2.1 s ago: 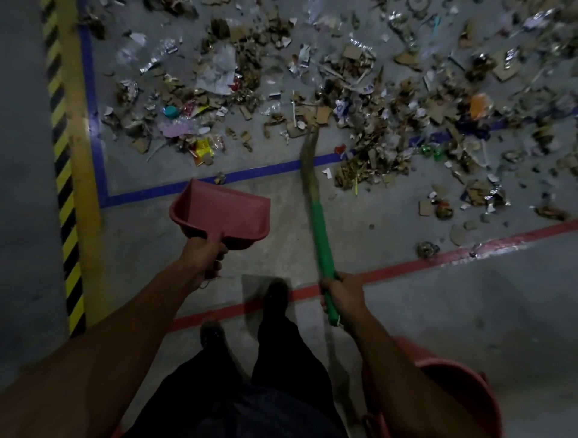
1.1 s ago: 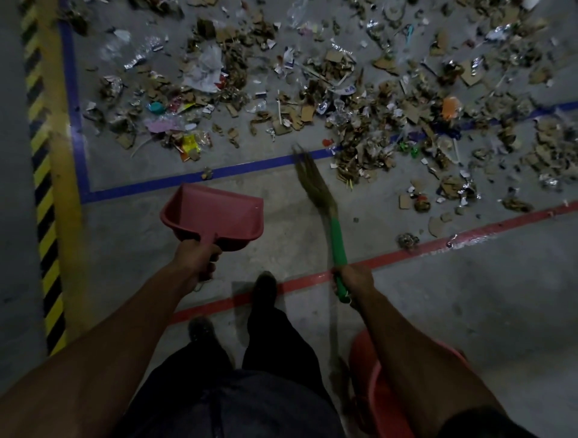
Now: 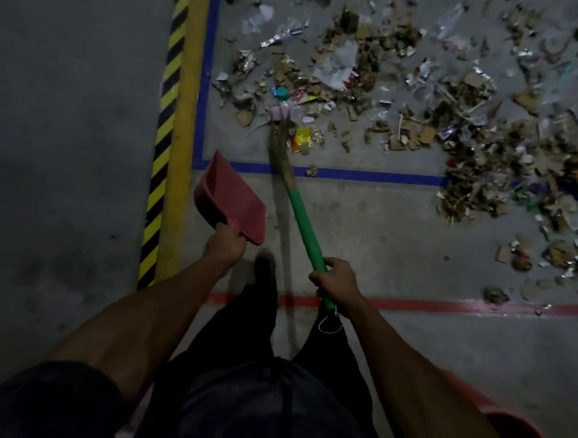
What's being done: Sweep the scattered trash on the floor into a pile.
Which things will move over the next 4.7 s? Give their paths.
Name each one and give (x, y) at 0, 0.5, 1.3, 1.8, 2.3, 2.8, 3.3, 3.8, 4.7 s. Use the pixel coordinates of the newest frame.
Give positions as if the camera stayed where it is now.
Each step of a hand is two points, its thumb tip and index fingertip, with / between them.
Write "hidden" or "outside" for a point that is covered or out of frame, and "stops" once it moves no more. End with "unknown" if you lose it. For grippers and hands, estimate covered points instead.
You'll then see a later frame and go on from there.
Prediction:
red plastic dustpan: (229, 200) (214, 181) (173, 176) (167, 162) (141, 149) (122, 96) (143, 25) outside outside
grass broom with green handle: (300, 210) (356, 171) (243, 155) (290, 113) (204, 111) (192, 83) outside outside outside
scraps of cardboard, paper and wrappers: (433, 117) (399, 102) (353, 84) (359, 75) (334, 25) outside outside outside outside
left hand: (243, 235)/(227, 233) (224, 219)/(214, 219) (185, 213)/(176, 214) (179, 196)/(175, 200) (159, 183)/(151, 187) (141, 125)/(133, 133) (154, 59)/(148, 67) (153, 4)/(142, 7) outside
right hand: (312, 277)/(315, 264) (347, 210)/(348, 212) (259, 206)/(264, 203) (287, 154)/(287, 154) (225, 169)/(228, 155) (223, 125)/(225, 127) (259, 38)/(258, 33) (214, 15)/(214, 11) outside

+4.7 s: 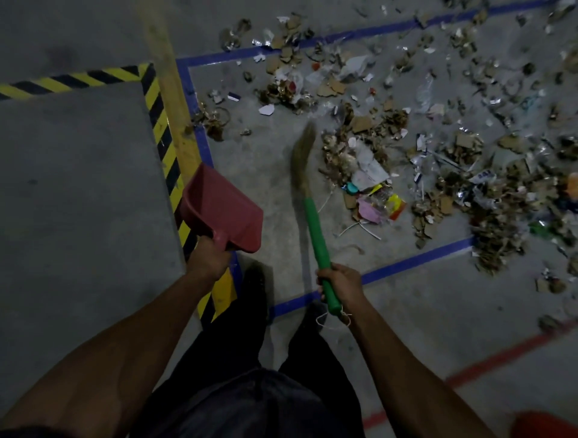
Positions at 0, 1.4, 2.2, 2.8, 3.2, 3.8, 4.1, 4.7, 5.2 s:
red plastic dustpan: (222, 210) (386, 181) (423, 179) (415, 212) (396, 260) (377, 312) (399, 306) (431, 286) (428, 289)
grass broom with green handle: (312, 217) (459, 185) (509, 198) (524, 214) (523, 278) (446, 316) (458, 294) (510, 259) (518, 259)
scraps of cardboard, paper and wrappers: (429, 158) (552, 157) outside outside outside outside outside outside outside
left hand: (227, 256)/(220, 252) (381, 220)/(383, 221) (420, 220)/(422, 221) (410, 252)/(414, 253) (392, 301)/(387, 298) (391, 346)/(374, 351) (402, 337)/(404, 344) (448, 321)/(428, 321) (439, 323)/(433, 326)
right hand: (317, 275)/(318, 274) (459, 223)/(461, 224) (493, 236)/(498, 233) (507, 245)/(504, 244) (509, 309)/(507, 307) (458, 374)/(453, 345) (473, 349)/(463, 330) (516, 310)/(511, 290) (530, 309)/(521, 299)

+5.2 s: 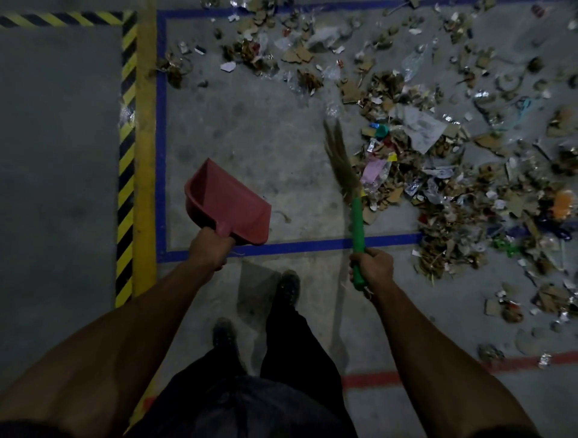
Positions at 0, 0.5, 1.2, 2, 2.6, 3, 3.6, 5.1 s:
red plastic dustpan: (228, 203) (173, 174) (33, 71) outside outside outside outside outside
grass broom with green handle: (356, 206) (324, 169) (158, 49) outside outside outside outside (179, 10)
scraps of cardboard, paper and wrappers: (443, 158) (414, 140) (274, 33) outside outside outside outside outside
left hand: (230, 240)/(227, 244) (184, 210)/(181, 219) (45, 105)/(45, 110) (20, 27)/(20, 35) (30, 14)/(30, 30) (22, 23)/(21, 31) (13, 44)/(14, 54) (65, 26)/(58, 21)
right hand: (351, 261)/(355, 254) (304, 224)/(327, 213) (157, 110)/(181, 97) (89, 21)/(104, 25) (115, 7)/(124, 11) (71, 13)/(89, 10) (104, 32)/(118, 32) (164, 48)/(187, 63)

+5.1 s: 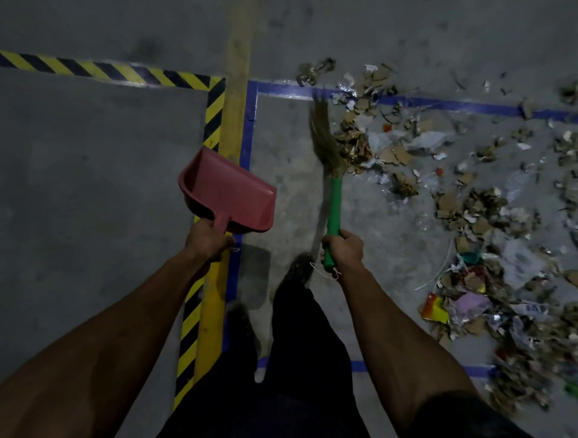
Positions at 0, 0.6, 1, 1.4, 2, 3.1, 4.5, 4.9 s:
red plastic dustpan: (228, 191) (297, 151) (301, 151) (298, 165) (257, 179) (224, 134) (311, 2) (316, 6)
grass broom with green handle: (336, 188) (447, 193) (415, 200) (424, 216) (342, 219) (319, 139) (438, 71) (385, 65)
scraps of cardboard, paper and wrappers: (492, 253) (542, 234) outside (564, 249) (557, 292) (507, 238) (576, 105) outside
left hand: (232, 242)/(227, 237) (286, 199)/(283, 194) (287, 201)/(286, 195) (284, 212)/(282, 210) (245, 225)/(241, 223) (212, 179)/(207, 177) (289, 47)/(283, 41) (294, 48)/(287, 44)
right hand: (319, 241)/(328, 237) (414, 223)/(420, 223) (377, 245)/(382, 240) (391, 260)/(395, 257) (320, 289)/(331, 270) (296, 212)/(318, 194) (388, 104)/(400, 102) (350, 114)/(358, 115)

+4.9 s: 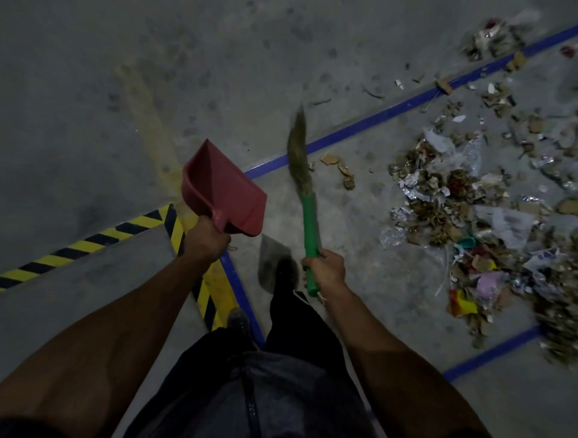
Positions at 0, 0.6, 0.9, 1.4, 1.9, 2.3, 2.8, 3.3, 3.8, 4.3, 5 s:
red plastic dustpan: (223, 190) (242, 169) (246, 129) (270, 60) (299, 35) (325, 26) (368, 39) (424, 100) (510, 122) (524, 126) (506, 145)
grass broom with green handle: (308, 200) (379, 176) (327, 130) (359, 82) (394, 75) (409, 112) (416, 134) (471, 183) outside outside outside
scraps of cardboard, paper and wrappers: (492, 228) (507, 219) (506, 187) (480, 126) (500, 101) (529, 114) (570, 135) outside outside outside outside
left hand: (225, 238)/(216, 231) (242, 217)/(231, 208) (245, 175)/(234, 167) (263, 95)/(256, 93) (288, 67)/(283, 71) (310, 57)/(308, 62) (350, 72)/(341, 79) (412, 129)/(405, 128) (493, 152)/(486, 149) (506, 158)/(501, 152) (485, 179)/(488, 178)
right hand: (301, 264)/(309, 252) (357, 226)/(373, 212) (322, 194)/(334, 178) (349, 130)/(351, 129) (359, 113)/(374, 112) (377, 153)/(384, 151) (385, 183)/(401, 177) (460, 233)/(463, 227) (564, 232)/(567, 232) outside outside

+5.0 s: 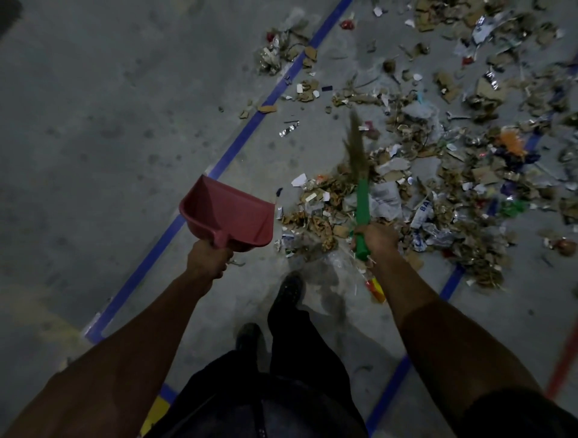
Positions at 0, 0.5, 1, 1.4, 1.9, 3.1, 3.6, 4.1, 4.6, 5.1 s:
red plastic dustpan: (228, 214) (185, 265) (163, 321) (184, 324) (235, 326) (338, 303) (337, 300) (337, 309) (322, 332) (300, 346)
grass broom with green handle: (362, 188) (279, 269) (289, 304) (284, 327) (329, 344) (426, 234) (455, 212) (476, 264) (431, 284) (407, 319)
scraps of cardboard, paper and wrappers: (420, 181) (378, 266) (363, 287) (367, 312) (424, 296) (501, 223) (500, 207) (554, 241) (551, 262) (522, 263)
left hand: (228, 254)/(228, 252) (202, 302)/(192, 306) (182, 359)/(175, 355) (188, 357)/(183, 361) (238, 361)/(237, 362) (346, 324)/(347, 337) (345, 328)/(347, 339) (348, 340)/(349, 348) (335, 361)/(336, 367) (319, 387)/(315, 387)
right hand: (352, 232)/(354, 233) (286, 335)/(300, 307) (293, 366)/(307, 344) (295, 404)/(310, 367) (352, 411)/(353, 383) (437, 279)/(436, 278) (455, 251)/(451, 249) (462, 304)/(463, 299) (438, 332)/(440, 325) (436, 385)/(431, 368)

